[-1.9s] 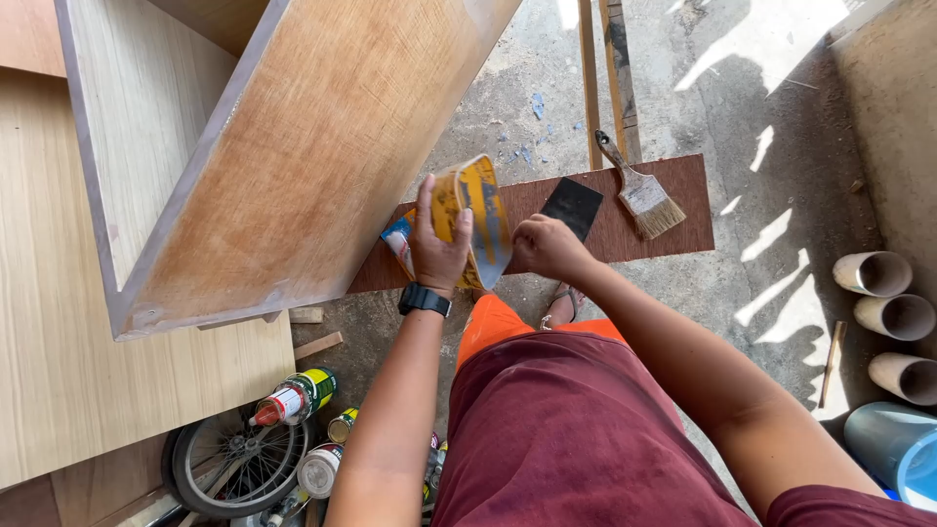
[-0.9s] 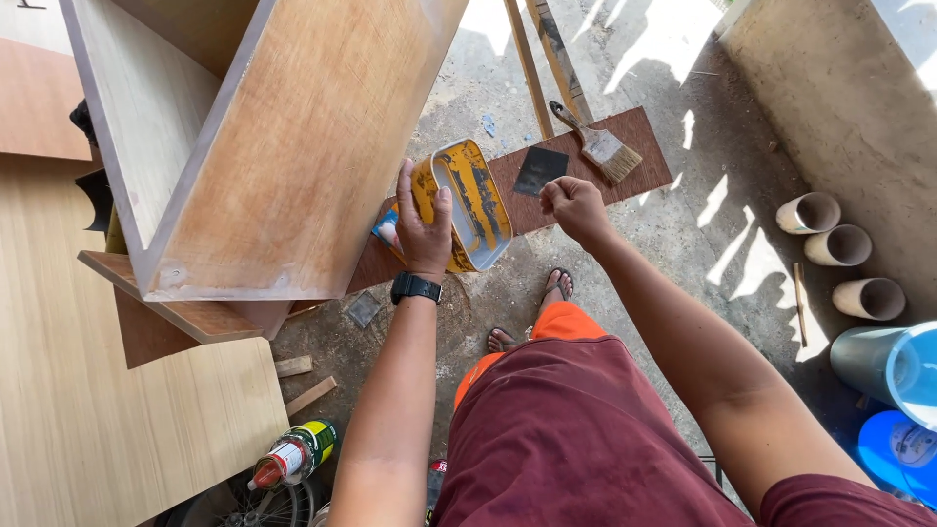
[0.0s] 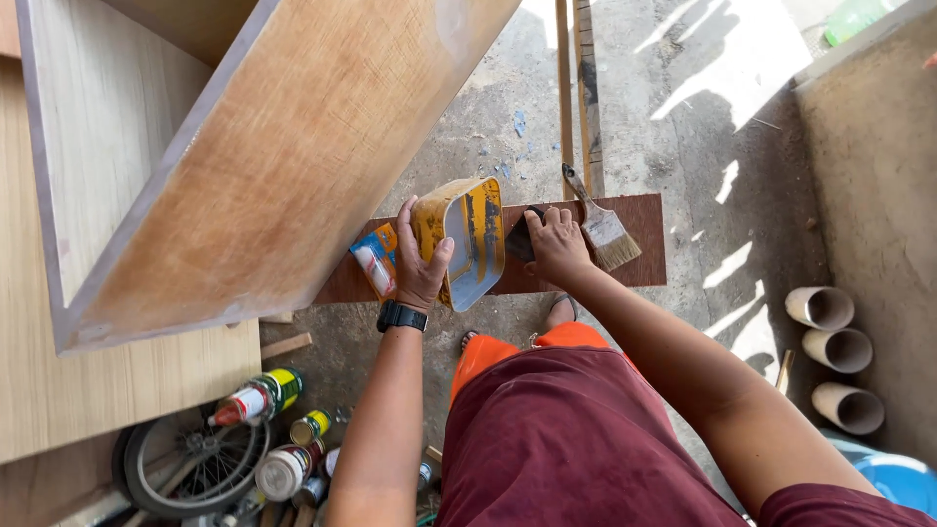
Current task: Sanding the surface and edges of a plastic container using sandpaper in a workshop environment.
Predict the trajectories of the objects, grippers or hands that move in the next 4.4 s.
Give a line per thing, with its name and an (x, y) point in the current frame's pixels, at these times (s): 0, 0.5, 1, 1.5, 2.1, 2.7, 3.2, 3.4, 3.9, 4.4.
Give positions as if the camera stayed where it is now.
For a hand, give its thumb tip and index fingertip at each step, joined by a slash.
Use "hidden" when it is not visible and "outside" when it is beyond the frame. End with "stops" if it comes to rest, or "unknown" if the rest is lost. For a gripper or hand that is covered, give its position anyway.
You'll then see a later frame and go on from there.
yellow plastic container: (464, 240) (468, 243) (467, 226) (481, 227) (476, 229) (475, 231) stops
black sandpaper square: (529, 236) (536, 237) (555, 246) (526, 266) (515, 262) (514, 259) (510, 262) (506, 266) (514, 262) (506, 262)
left hand: (453, 240)/(416, 196) (453, 255)/(415, 204) (455, 253)/(411, 199) (483, 273)/(445, 212) (474, 273)/(431, 212) (475, 278)/(431, 214) (477, 279)/(435, 218) stops
right hand: (528, 271)/(531, 215) (536, 269)/(549, 209) (556, 241)/(567, 230) (531, 258)/(542, 244) (519, 251)/(532, 244) (518, 249)/(530, 243) (509, 252)/(523, 244) (501, 256)/(516, 248) (518, 250)/(534, 244) (507, 252)/(524, 242)

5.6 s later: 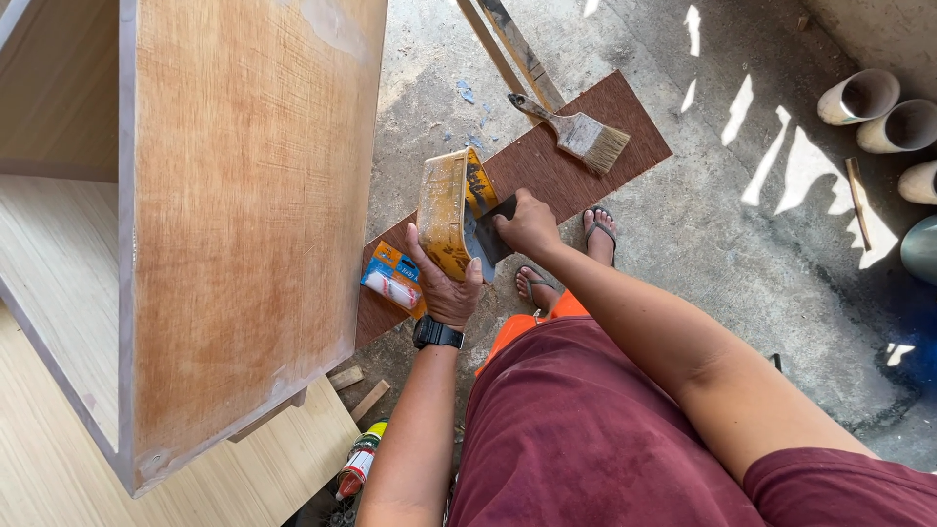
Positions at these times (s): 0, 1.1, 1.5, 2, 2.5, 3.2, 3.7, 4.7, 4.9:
yellow plastic container: (457, 214) (435, 230) (441, 221) (451, 220) (452, 218) (440, 223) (432, 228) (440, 222) (441, 223)
black sandpaper square: (496, 231) (520, 201) stops
left hand: (478, 256)/(408, 221) (425, 231)/(371, 189) (442, 226)/(389, 178) (456, 233)/(407, 178) (454, 230)/(406, 173) (433, 220)/(385, 172) (416, 222)/(366, 187) (436, 220)/(386, 174) (437, 220)/(388, 174)
right hand: (493, 219)/(513, 209) (534, 173)/(542, 152) (476, 256)/(480, 261) (470, 250)/(466, 251) (474, 245)/(460, 242) (459, 244)/(475, 243) (463, 158)/(459, 150) (460, 254)/(464, 255) (463, 245)/(466, 249)

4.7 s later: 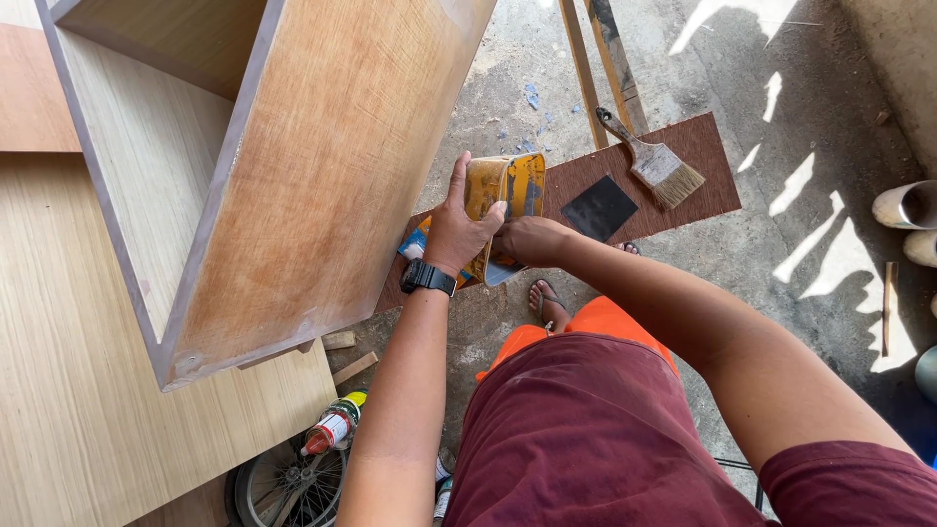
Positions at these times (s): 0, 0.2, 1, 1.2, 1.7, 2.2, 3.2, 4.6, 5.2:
yellow plastic container: (504, 209) (505, 210) (502, 213) (501, 211) (509, 139) (537, 109) (547, 121) (435, 206) (427, 215)
left hand: (501, 206)/(465, 149) (502, 206)/(468, 149) (495, 202)/(457, 149) (495, 200)/(455, 151) (529, 206)/(510, 156) (537, 192)/(531, 124) (490, 128)/(440, 102) (452, 218)/(403, 196) (443, 224)/(399, 205)
right hand: (504, 247)/(507, 249) (509, 240)/(511, 244) (542, 200)/(534, 202) (568, 139)/(559, 145) (561, 122)/(559, 125) (569, 86)/(609, 63) (601, 88)/(598, 97) (587, 230)/(602, 173) (590, 224)/(578, 214)

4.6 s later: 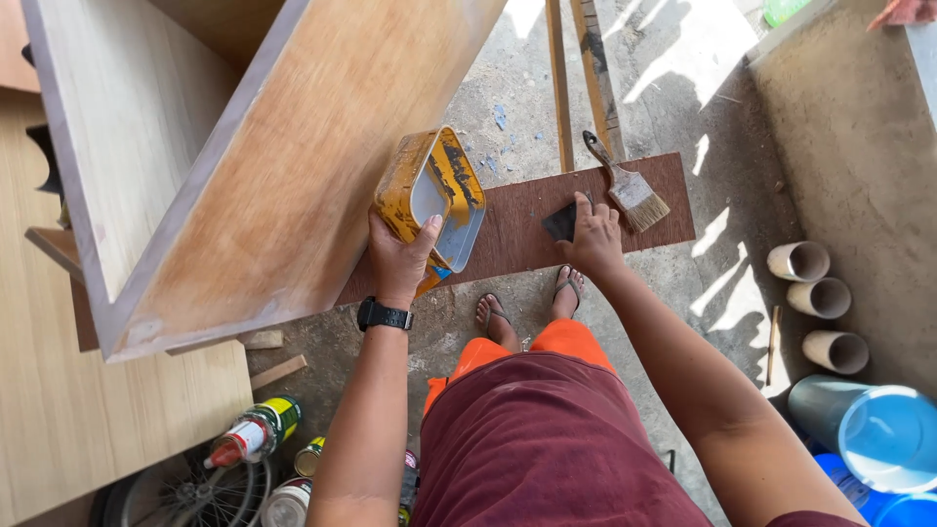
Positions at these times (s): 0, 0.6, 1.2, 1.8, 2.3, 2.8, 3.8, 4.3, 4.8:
yellow plastic container: (432, 198) (426, 204) (430, 205) (419, 210) (417, 217) (412, 221) (462, 198) (459, 219) (456, 211)
black sandpaper square: (562, 224) (566, 237) (535, 208) (508, 182) (513, 187) (486, 231) (568, 232) (558, 176) (568, 120)
left hand: (449, 212)/(398, 183) (439, 217)/(391, 192) (444, 219)/(396, 191) (432, 227)/(387, 202) (431, 234)/(385, 208) (425, 243)/(377, 218) (478, 222)/(433, 190) (473, 236)/(428, 207) (475, 227)/(428, 203)
right hand: (560, 245)/(580, 193) (565, 239)/(557, 229) (552, 211)/(536, 184) (522, 189)/(505, 163) (531, 194)/(512, 169) (500, 235)/(493, 231) (586, 256)/(568, 230) (566, 183)/(557, 172) (576, 152)/(554, 127)

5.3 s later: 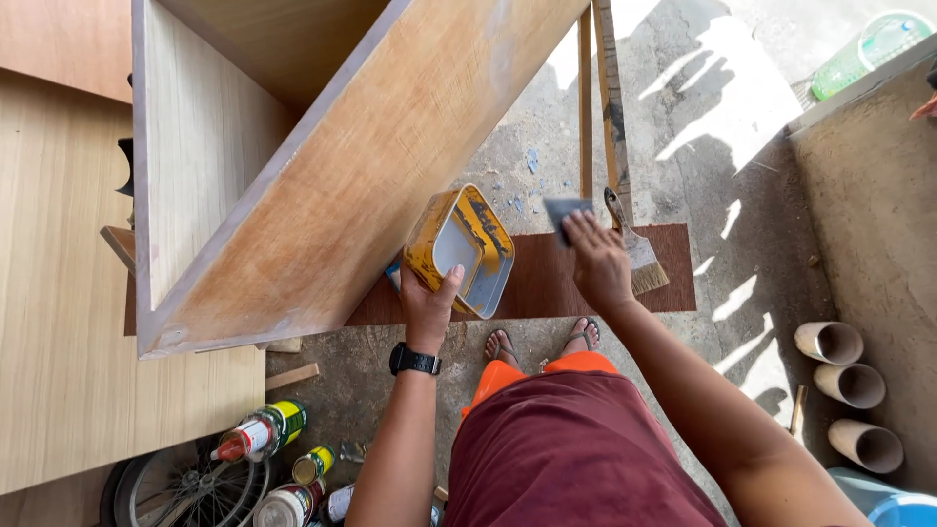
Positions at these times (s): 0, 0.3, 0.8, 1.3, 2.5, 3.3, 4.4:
yellow plastic container: (463, 249) (476, 237) (524, 230) (514, 213) (514, 273) stops
black sandpaper square: (567, 218) (566, 247) (595, 280) (585, 276) (601, 264) stops
left hand: (469, 262)/(431, 235) (483, 263)/(448, 227) (499, 272)/(530, 240) (498, 265)/(505, 209) (556, 281)/(571, 273) (617, 290)/(633, 289) (632, 220)/(643, 215)
right hand: (583, 248)/(565, 221) (583, 252)/(571, 242) (603, 280)/(607, 268) (594, 268)/(601, 249) (551, 280)/(548, 253) (627, 298)/(604, 250) (636, 227)/(607, 195)

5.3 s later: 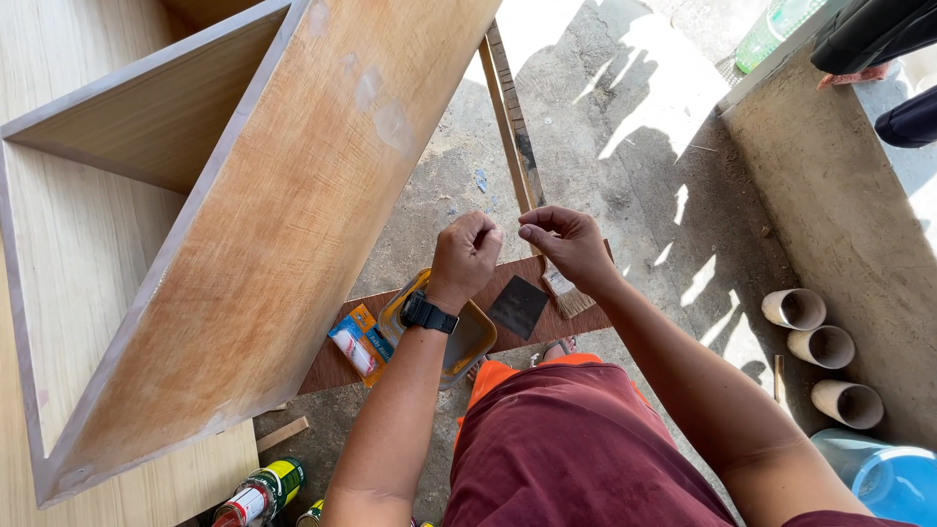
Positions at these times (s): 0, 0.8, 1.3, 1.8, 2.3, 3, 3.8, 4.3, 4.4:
left hand: (496, 228)/(495, 238) (516, 236)/(528, 230) (500, 238)/(511, 236) (476, 240)/(481, 239) (471, 222)/(470, 234) (499, 216)/(502, 229) (503, 222)/(502, 229) (501, 223)/(502, 236) (502, 224)/(508, 236)
right hand: (521, 225)/(522, 217) (528, 238)/(521, 237) (507, 244)/(510, 245) (484, 244)/(488, 246) (486, 223)/(493, 223) (499, 218)/(505, 221) (500, 222)/(508, 222) (500, 227)/(506, 214) (493, 236)/(495, 222)

